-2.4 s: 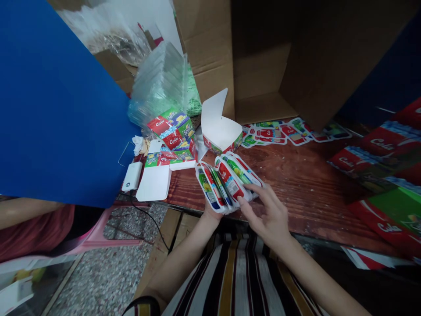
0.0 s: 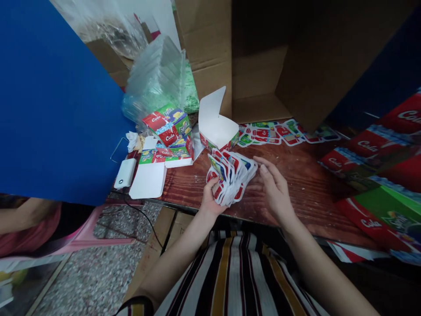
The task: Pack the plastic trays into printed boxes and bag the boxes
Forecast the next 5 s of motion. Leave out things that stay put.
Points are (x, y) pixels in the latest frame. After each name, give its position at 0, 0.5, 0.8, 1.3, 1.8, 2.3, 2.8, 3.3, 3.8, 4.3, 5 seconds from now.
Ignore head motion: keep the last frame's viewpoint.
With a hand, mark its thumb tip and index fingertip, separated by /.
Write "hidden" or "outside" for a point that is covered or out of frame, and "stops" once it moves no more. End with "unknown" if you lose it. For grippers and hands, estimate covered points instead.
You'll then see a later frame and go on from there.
left hand: (221, 177)/(228, 174) (213, 173)/(225, 170) (215, 174)/(227, 172) (213, 174)/(225, 170) (213, 174)/(225, 170) (214, 174)/(226, 168) (219, 176)/(230, 172) (221, 177)/(231, 173) stops
right hand: (260, 169)/(254, 159) (257, 168)/(256, 152) (253, 174)/(256, 154) (239, 184)/(245, 176) (238, 184)/(242, 179) (240, 184)/(243, 180) (233, 189)/(230, 184) (233, 192)/(228, 182) (230, 193)/(228, 182) (229, 193)/(225, 182) (240, 182)/(237, 176)

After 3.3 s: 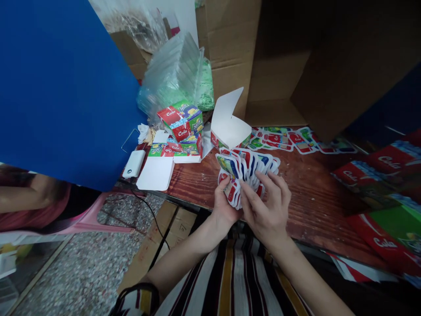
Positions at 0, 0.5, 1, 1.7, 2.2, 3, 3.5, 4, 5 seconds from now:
stack of cola and lemon printed plastic trays: (244, 174) (245, 174) (245, 174) (241, 178) (240, 181) (238, 182) (235, 182) (237, 183) hidden
single cola and lemon printed plastic tray: hidden hidden hidden hidden hidden (243, 162) (242, 163) (268, 163) outside
left hand: (231, 177)/(242, 175) (230, 178)/(240, 173) (229, 179)/(238, 175) (232, 179)/(242, 176) (235, 181)/(242, 176) (236, 182)/(241, 177) (237, 183)/(236, 178) (238, 189)/(235, 181) unknown
right hand: (244, 193)/(242, 183) (240, 195)/(241, 183) (240, 194)/(237, 183) (253, 185)/(251, 178) (255, 168)/(253, 165) (254, 171)/(253, 170) (256, 168)/(260, 172) (325, 163)/(327, 172) outside

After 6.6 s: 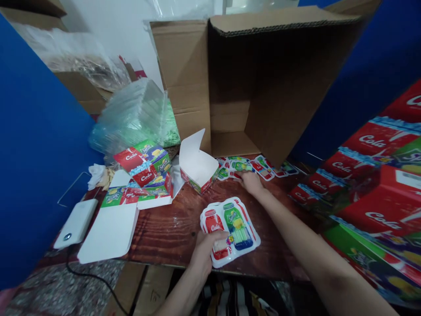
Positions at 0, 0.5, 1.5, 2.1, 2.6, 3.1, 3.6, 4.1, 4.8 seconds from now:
stack of cola and lemon printed plastic trays: (230, 231) (229, 230) (228, 229) (229, 232) (231, 232) (232, 232) (231, 233) (204, 234) (187, 229)
red and green Cola/Sprite printed box: (199, 172) (199, 172) (199, 172) (199, 172) (199, 172) (199, 172) (199, 172) (199, 172) (220, 195)
single cola and lemon printed plastic tray: (241, 168) (249, 181) (230, 225) (231, 228) (232, 229) (232, 229) (232, 230) (202, 232) (180, 230)
left hand: (228, 234)/(225, 224) (229, 235)/(226, 226) (224, 229)/(221, 225) (225, 235)/(221, 223) (227, 234)/(223, 219) (212, 211)/(225, 215) (233, 235)/(227, 220) (201, 235)/(198, 224) (173, 234)/(178, 216)
right hand: (234, 179)/(235, 173) (254, 172)/(250, 177) (230, 220)/(233, 194) (233, 227)/(240, 197) (236, 232)/(236, 214) (235, 230)/(236, 210) (236, 230)/(235, 211) (222, 194)/(221, 180) (215, 229)/(211, 229)

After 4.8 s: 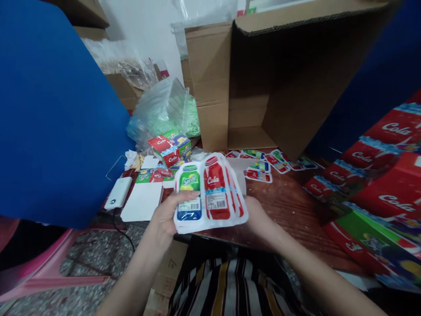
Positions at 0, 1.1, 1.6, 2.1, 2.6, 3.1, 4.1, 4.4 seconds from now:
stack of cola and lemon printed plastic trays: (209, 194) (227, 176) (227, 181) (227, 182) (223, 183) (226, 183) (226, 191) (228, 194)
red and green Cola/Sprite printed box: (236, 177) (228, 191) (228, 191) (228, 191) (228, 191) (227, 188) (228, 192) (230, 192)
single cola and lemon printed plastic tray: (204, 193) (226, 175) (226, 177) (227, 179) (223, 182) (226, 181) (226, 190) (228, 193)
left hand: (199, 194)/(202, 185) (226, 177)/(224, 169) (229, 177)/(213, 169) (223, 177)/(216, 169) (217, 177)/(211, 170) (225, 184)/(225, 176) (233, 210)/(241, 197) (226, 187)/(228, 185)
right hand: (229, 205)/(226, 205) (228, 167)/(229, 160) unknown

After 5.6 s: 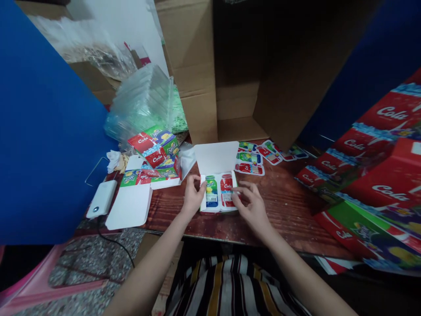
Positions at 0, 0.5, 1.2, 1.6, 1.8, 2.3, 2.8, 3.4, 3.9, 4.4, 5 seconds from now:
left hand: (204, 182)/(202, 179) (228, 189)/(235, 185) (232, 191)/(235, 189) (231, 194)/(237, 194) (230, 195)/(237, 195) (233, 193)/(236, 194) (204, 177)/(206, 175) (205, 182)/(205, 180) (199, 198)/(208, 191) (206, 218)/(210, 202) (208, 213)/(211, 203)
right hand: (234, 195)/(232, 188) (234, 195)/(234, 188) (235, 196)/(233, 190) (235, 198)/(236, 191) (235, 198)/(236, 191) (236, 197)/(237, 184) (237, 194)/(233, 185) (232, 182)/(227, 177) (236, 200)/(224, 189) (230, 222)/(221, 197) (228, 213)/(220, 199)

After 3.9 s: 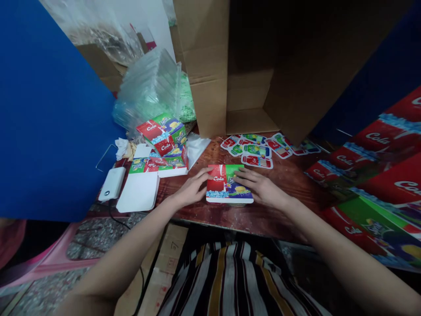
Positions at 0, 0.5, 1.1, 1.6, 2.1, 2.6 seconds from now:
left hand: (206, 187)/(216, 181) (213, 206)/(217, 192) (215, 202)/(219, 192) (214, 205)/(220, 197) (218, 202)/(226, 199) (217, 189)/(208, 174)
right hand: (244, 191)/(232, 180) (236, 211)/(228, 187) (236, 203)/(227, 189) (245, 206)/(236, 199) (244, 214)/(237, 200) (241, 188)/(241, 176)

